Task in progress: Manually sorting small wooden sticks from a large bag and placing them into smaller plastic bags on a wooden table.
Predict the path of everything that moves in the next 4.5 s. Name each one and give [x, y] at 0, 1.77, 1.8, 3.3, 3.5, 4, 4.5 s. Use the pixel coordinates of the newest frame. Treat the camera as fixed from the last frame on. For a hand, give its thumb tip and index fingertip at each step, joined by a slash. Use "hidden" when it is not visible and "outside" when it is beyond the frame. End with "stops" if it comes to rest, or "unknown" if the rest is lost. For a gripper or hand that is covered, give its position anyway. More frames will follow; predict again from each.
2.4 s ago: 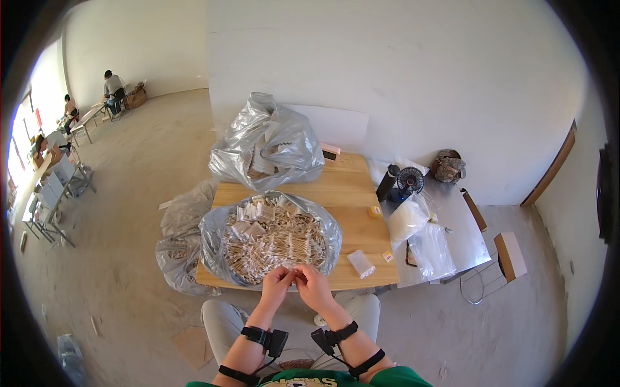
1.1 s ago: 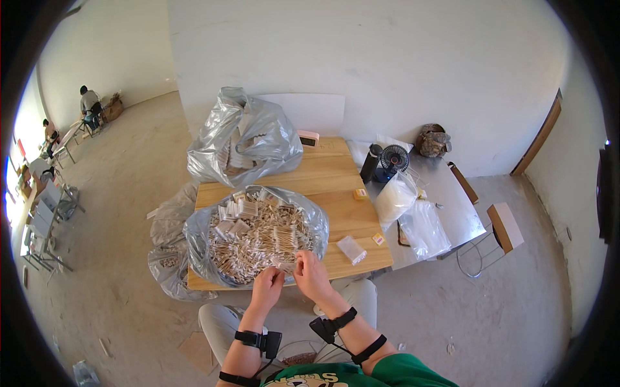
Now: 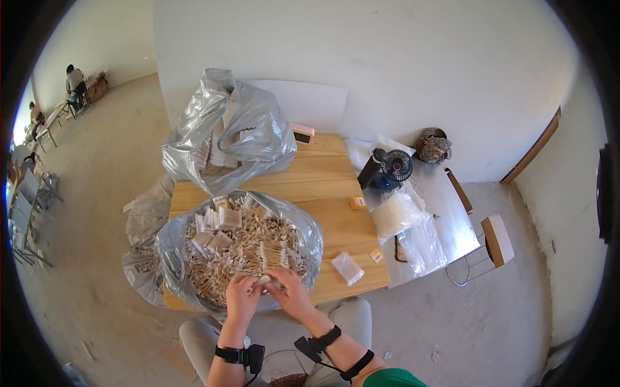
small clear plastic swab bag: [263, 281] [247, 268] [246, 271] [263, 285] [284, 290] [326, 281] [341, 262]
small yellow label card: hidden [253, 270] [251, 271] [373, 253] [375, 253] [377, 258] [377, 258]
left hand: [262, 287]/[256, 281] [226, 262]/[224, 270] [227, 260]/[224, 267] [243, 273]/[245, 282] [267, 274]/[268, 284] [309, 272]/[304, 281] [259, 276]/[258, 280]
right hand: [270, 283]/[270, 272] [270, 256]/[271, 263] [272, 253]/[274, 261] [376, 255]/[380, 254] [377, 255]/[380, 252] [337, 283]/[339, 276] [350, 266]/[356, 256]

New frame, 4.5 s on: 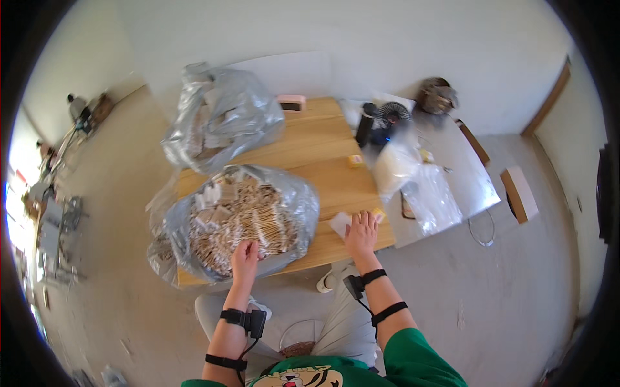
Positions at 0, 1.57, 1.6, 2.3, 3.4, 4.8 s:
small clear plastic swab bag: hidden [271, 237] [272, 237] [260, 254] [258, 249] [248, 232]
left hand: [256, 243]/[257, 247] [259, 243]/[260, 245] [258, 245]/[262, 248] [258, 253]/[259, 258] [262, 259]/[260, 262] [247, 237]/[242, 239]
right hand: [351, 227]/[357, 216] [270, 232]/[275, 224] [272, 232]/[277, 223] [263, 259]/[257, 248] [268, 258]/[268, 251] [252, 228]/[252, 226]

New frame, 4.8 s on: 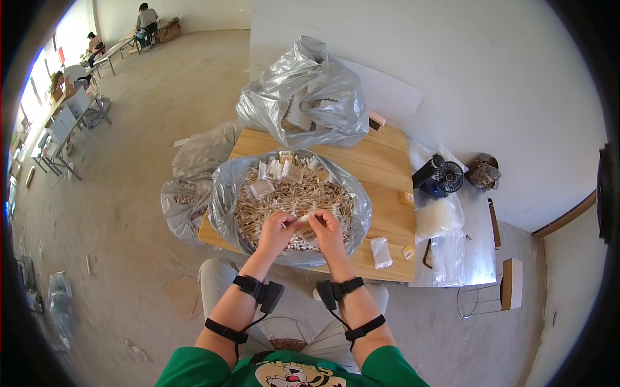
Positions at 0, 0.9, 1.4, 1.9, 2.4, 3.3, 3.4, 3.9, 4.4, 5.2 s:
small clear plastic swab bag: [303, 220] [301, 231] [283, 213] [296, 219] [277, 228] [349, 264] [368, 250] [376, 245] [378, 247] [381, 252]
small yellow label card: hidden [303, 231] [284, 214] [309, 222] [383, 244] [409, 253] stops
left hand: [300, 223]/[294, 224] [291, 216]/[284, 226] [270, 203]/[265, 211] [287, 204]/[279, 209] [265, 214]/[260, 225] [348, 250]/[343, 254] [343, 243]/[337, 249] [286, 219]/[284, 226] [255, 195]/[250, 186] [263, 184]/[262, 176]
right hand: [310, 218]/[309, 216] [317, 220]/[318, 224] [322, 202]/[326, 211] [321, 214]/[308, 216] [382, 246]/[383, 243] [361, 269]/[365, 259] [376, 263]/[382, 256] [376, 251]/[385, 239] [367, 251]/[377, 237] [373, 261]/[377, 253]

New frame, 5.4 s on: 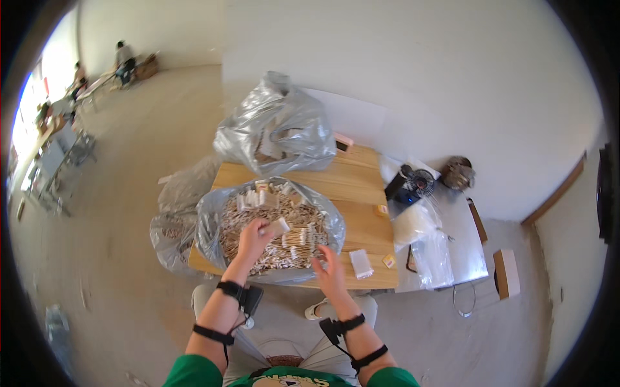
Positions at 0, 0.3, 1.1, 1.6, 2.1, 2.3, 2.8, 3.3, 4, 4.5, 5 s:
small clear plastic swab bag: [277, 227] [292, 256] [292, 275] [296, 274] [294, 269] [292, 266] [288, 268] [289, 265] [283, 274] [276, 264] [257, 245]
small yellow label card: hidden hidden hidden hidden [292, 272] [286, 265] [288, 266] [289, 267] [283, 274] [276, 262] [259, 242]
left hand: [272, 233]/[268, 226] [281, 258]/[281, 258] [287, 271]/[284, 277] [289, 278]/[284, 280] [283, 269]/[278, 268] [282, 262]/[283, 264] [295, 273]/[287, 269] [276, 256]/[276, 260] [269, 259]/[267, 265] [265, 252]/[262, 255] [242, 236]/[240, 241]
right hand: [313, 259]/[319, 249] [301, 252]/[300, 248] [295, 279]/[295, 270] [302, 275]/[303, 264] [308, 272]/[308, 265] [310, 267]/[312, 260] [297, 263]/[295, 262] [305, 259]/[303, 258] [299, 261]/[299, 266] [288, 247]/[289, 255] [300, 227]/[302, 237]

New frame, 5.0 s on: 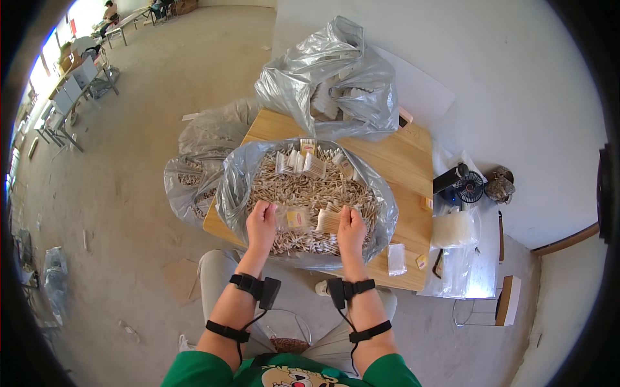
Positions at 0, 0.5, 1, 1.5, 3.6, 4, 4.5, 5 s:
small clear plastic swab bag: [292, 219] [298, 216] [282, 235] [346, 265] hidden [396, 258] stops
small clear plastic swab bag: [314, 165] [314, 165] [314, 165] hidden [311, 175] [336, 248] [328, 269] [325, 272]
small yellow label card: [296, 219] [312, 223] [383, 248] [418, 255] [423, 262] stops
left hand: [274, 204]/[271, 210] [288, 203]/[284, 204] [264, 219]/[262, 224] [342, 241]/[338, 246] [303, 176]/[306, 182] [325, 243]/[328, 246] [323, 264]/[323, 265] [324, 268]/[319, 269]
right hand: [346, 207]/[345, 218] [325, 216]/[313, 215] [387, 254]/[390, 249] [419, 258]/[418, 259] [380, 251]/[391, 238] [348, 260]/[354, 246] [328, 281]/[329, 267] [330, 278]/[335, 262]

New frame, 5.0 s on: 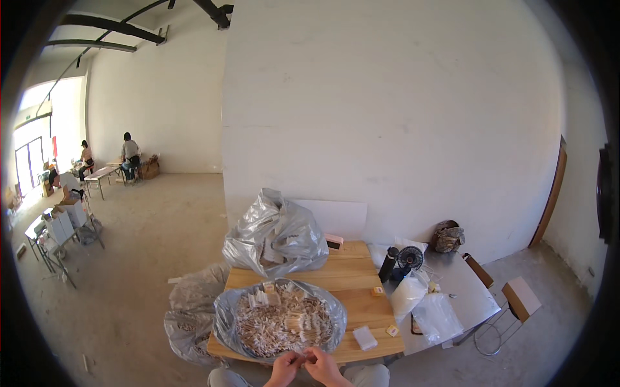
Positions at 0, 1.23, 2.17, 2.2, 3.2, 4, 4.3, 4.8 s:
small clear plastic swab bag: [302, 357] [301, 350] [284, 325] [284, 325] [292, 329] [262, 333] [259, 335] [276, 342]
small yellow label card: hidden [296, 347] hidden hidden [292, 329] [280, 326] [286, 324] [390, 328]
left hand: [303, 358]/[301, 360] [290, 348]/[287, 348] [278, 324]/[277, 325] [276, 324]/[276, 325] [276, 322]/[272, 330] [248, 327]/[245, 331] [245, 329]/[244, 335] [260, 334]/[262, 338]
right hand: [307, 360]/[307, 348] [314, 354]/[311, 347] [291, 320]/[290, 322] [292, 320]/[291, 323] [309, 319]/[311, 326] [289, 328]/[289, 320] [288, 323]/[288, 322] [392, 330]/[392, 327]

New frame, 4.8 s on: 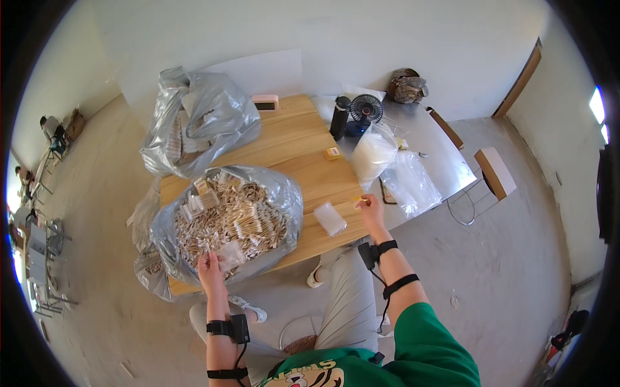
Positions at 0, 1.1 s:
small clear plastic swab bag: [230, 256] [328, 221]
left hand: [210, 253]/[214, 256] [325, 204]/[322, 197]
right hand: [361, 202]/[361, 199] [335, 223]/[336, 209]

